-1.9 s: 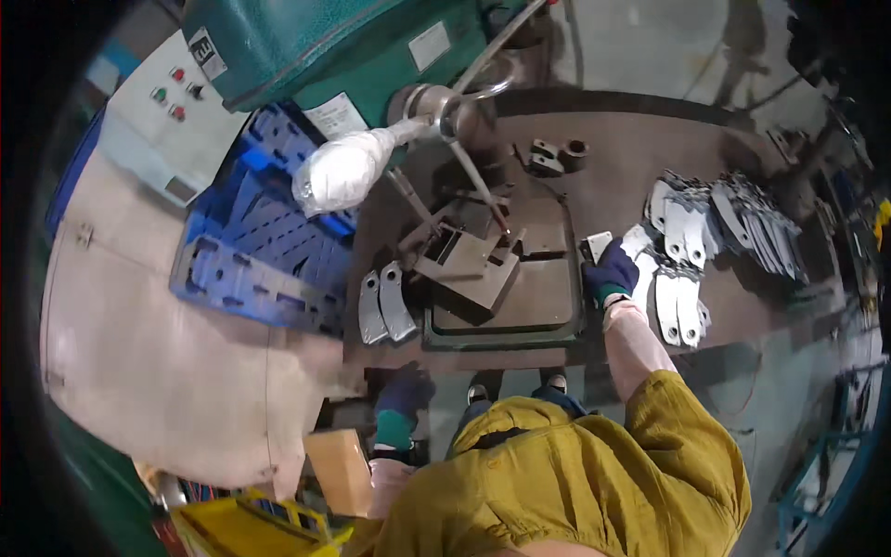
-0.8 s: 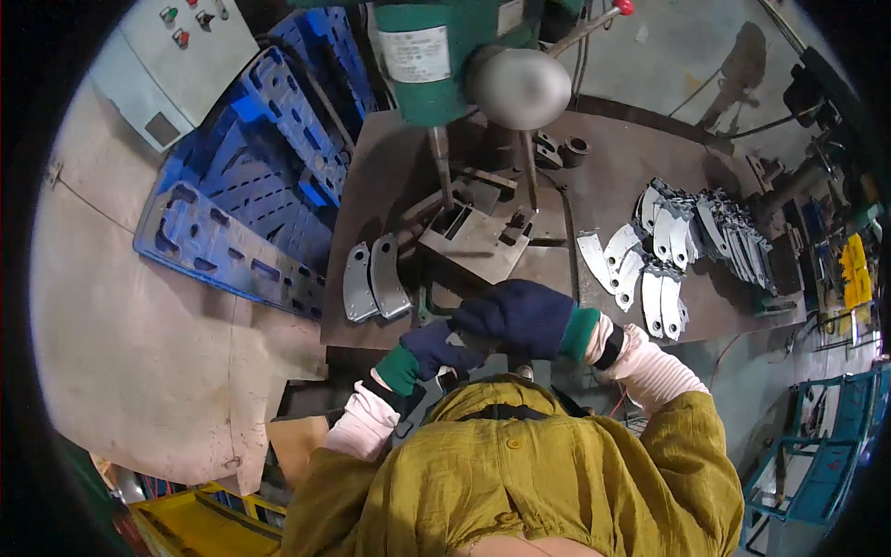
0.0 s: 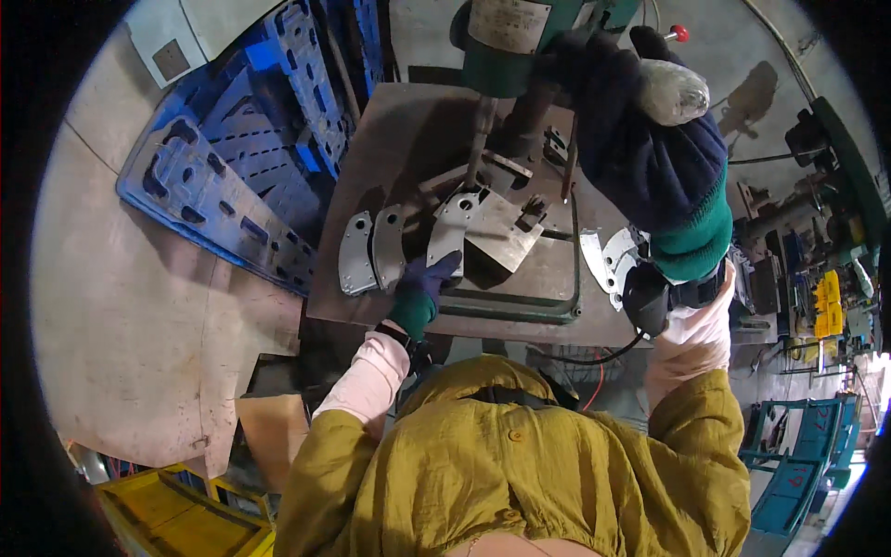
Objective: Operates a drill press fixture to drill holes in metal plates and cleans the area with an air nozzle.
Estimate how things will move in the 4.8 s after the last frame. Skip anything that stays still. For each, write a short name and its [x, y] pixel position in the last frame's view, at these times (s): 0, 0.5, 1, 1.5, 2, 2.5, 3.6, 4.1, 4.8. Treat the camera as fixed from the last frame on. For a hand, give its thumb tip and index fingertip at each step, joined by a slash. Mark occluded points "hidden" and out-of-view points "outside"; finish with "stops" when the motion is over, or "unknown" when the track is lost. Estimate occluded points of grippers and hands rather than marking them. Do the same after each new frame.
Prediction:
drill press feed handle with plastic-wrapped grip: [665, 91] [667, 93] [588, 191] [566, 178] [574, 166] [578, 161] [583, 153] [586, 144] [584, 126]
left hand: [450, 260]/[454, 253] [457, 233]/[457, 240] [459, 230]/[446, 221] [458, 239]/[439, 221] [458, 233]/[451, 243] [458, 237]/[443, 248] [456, 238]/[444, 247] [455, 237]/[444, 246] [456, 237]/[428, 223]
right hand: [644, 56]/[571, 39] [647, 60]/[584, 44] [590, 144]/[545, 136] [541, 176]/[530, 178] [545, 170]/[538, 168] [549, 170]/[544, 162] [556, 158]/[563, 147] [566, 141]/[572, 129] [565, 133]/[570, 124]

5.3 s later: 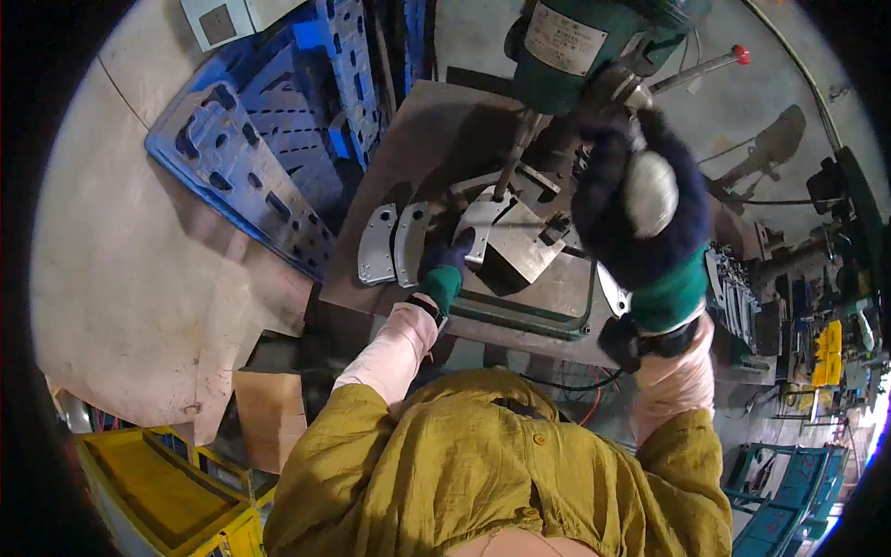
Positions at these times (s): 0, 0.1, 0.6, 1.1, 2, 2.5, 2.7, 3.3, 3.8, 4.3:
drill press feed handle with plastic-wrapped grip: [647, 185] [692, 142] [657, 111] stops
curved metal plate with hole: [479, 223] [481, 221] [397, 246] [380, 234] [374, 234] [351, 237] [369, 228] [359, 230] [375, 243] [375, 243]
left hand: [473, 233]/[455, 219] [471, 231]/[457, 223] [389, 278]/[381, 268] [376, 252]/[362, 238] [380, 257]/[362, 227] [364, 253]/[349, 244] [375, 270]/[374, 263] [371, 239]/[347, 233] [397, 277]/[386, 250] [502, 279]/[512, 267]
right hand: [654, 132]/[609, 127] [687, 103]/[639, 92] [678, 178]/[625, 172] [648, 281]/[631, 273] [655, 329]/[636, 327] [655, 344]/[635, 342] [649, 353]/[632, 350] [619, 312]/[632, 306] [614, 299]/[619, 298] [618, 320]/[624, 315]

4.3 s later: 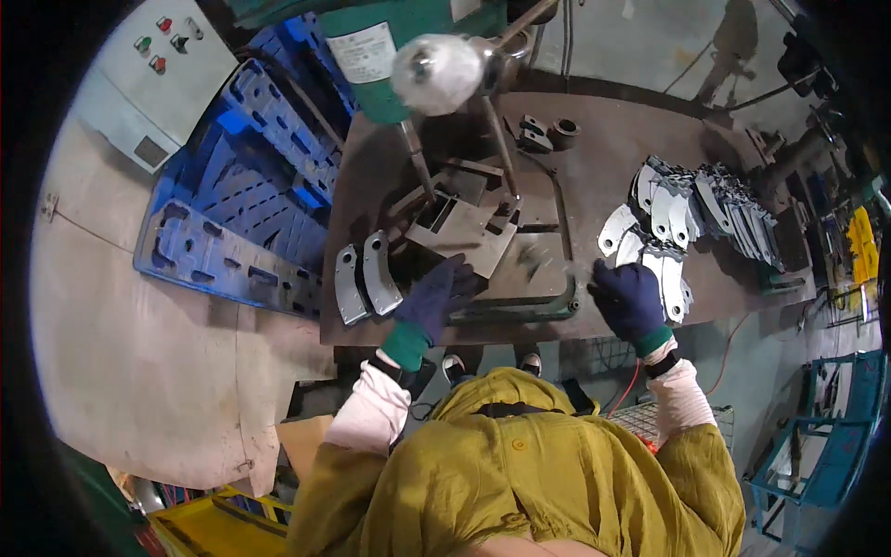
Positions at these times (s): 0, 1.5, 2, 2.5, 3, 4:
drill press feed handle with plastic-wrapped grip: [443, 72] [539, 165] [525, 159] [535, 147] [548, 137] [586, 79]
curved metal plate with hole: [564, 274] [432, 233] [429, 232] [432, 231] stops
left hand: [457, 283]/[468, 267] [434, 239]/[433, 242] [436, 241]/[431, 243] [435, 240]/[434, 259] [438, 244]/[424, 246] [442, 247]/[420, 230]
right hand: [596, 289]/[602, 281] [464, 118]/[417, 133] [463, 181]/[459, 177] [485, 173]/[487, 161] [509, 158]/[511, 143] [555, 86]/[564, 65]

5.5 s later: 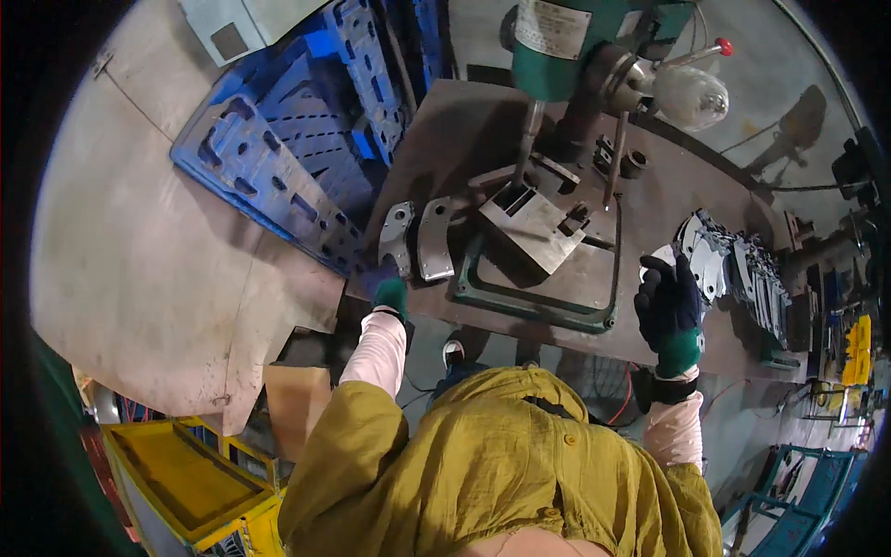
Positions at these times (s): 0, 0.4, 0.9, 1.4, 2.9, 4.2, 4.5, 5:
drill press feed handle with plastic-wrapped grip: [684, 95] [684, 95] [684, 95] [684, 95] [674, 91] [616, 161] [621, 159] [623, 154]
curved metal plate with hole: hidden [696, 328] [689, 329] [695, 326] [496, 213] stops
left hand: [387, 255]/[372, 248] [403, 259]/[381, 241] [364, 262]/[343, 254] [388, 259]/[373, 253] [495, 231]/[492, 239] [492, 233]/[473, 238] [491, 233]/[473, 239] [497, 222]/[477, 222]
right hand: [685, 259]/[650, 259] [675, 334]/[676, 341] [672, 347]/[694, 351] [688, 346]/[695, 347] [723, 69]/[628, 64] [582, 175]/[581, 165] [590, 169]/[593, 161] [598, 163]/[604, 151]

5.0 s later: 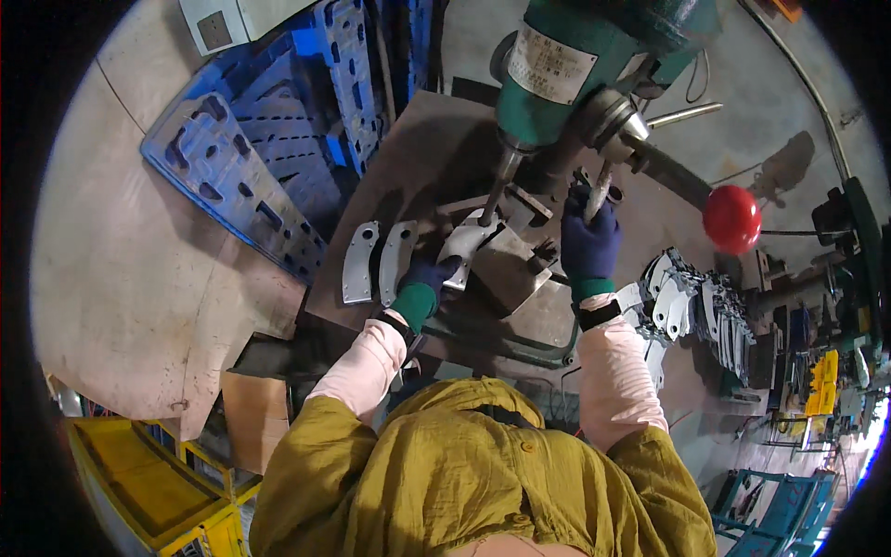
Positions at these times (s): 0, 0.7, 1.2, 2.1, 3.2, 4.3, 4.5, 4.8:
drill press feed handle with plastic-wrapped grip: [599, 195] [637, 166] [621, 181] [628, 139] stops
curved metal plate with hole: [464, 245] [464, 245] [472, 244] [411, 275] [353, 249] [357, 263] stops
curved metal plate with hole: hidden hidden hidden hidden [655, 361] [655, 357] [622, 351] [530, 334]
left hand: [461, 254]/[441, 249] [459, 259]/[442, 244] [463, 254]/[441, 234] [395, 293]/[394, 287] [358, 267]/[332, 255] [394, 282]/[385, 261] [480, 307]/[478, 279] [503, 351]/[508, 320]
right hand: [571, 206]/[580, 193] [615, 161]/[626, 151] [589, 188]/[602, 173] [670, 229]/[620, 225] [632, 361]/[623, 367] [663, 366]/[657, 367] [642, 353]/[633, 350] [569, 326]/[557, 315]

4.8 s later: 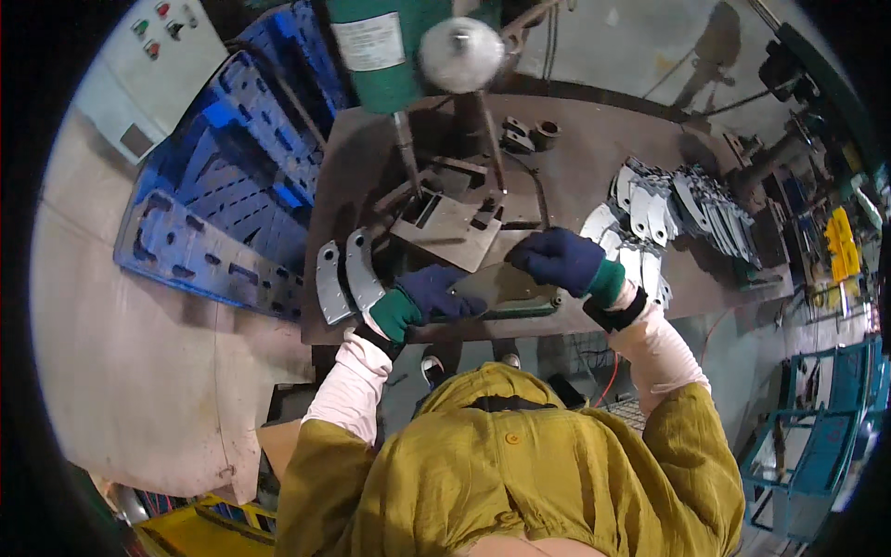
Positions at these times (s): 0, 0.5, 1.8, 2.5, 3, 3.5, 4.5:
drill press feed handle with plastic-wrapped grip: [461, 56] [527, 51] [511, 143] [512, 133] [515, 132] [547, 72] [552, 46]
curved metal plate with hole: [494, 285] [413, 243] [424, 228] [416, 234] [414, 233] [419, 231] [418, 227]
left hand: [476, 311]/[476, 281] [419, 257]/[423, 261] [427, 242]/[410, 250] [419, 247]/[412, 256] [415, 241]/[410, 254] [420, 243]/[402, 252] [415, 234]/[406, 237]
right hand: [526, 263]/[515, 258] [532, 25]/[441, 51] [464, 176]/[460, 164] [483, 150]/[484, 135] [495, 139]/[496, 125] [527, 73]/[526, 59] [482, 10]/[406, 38]

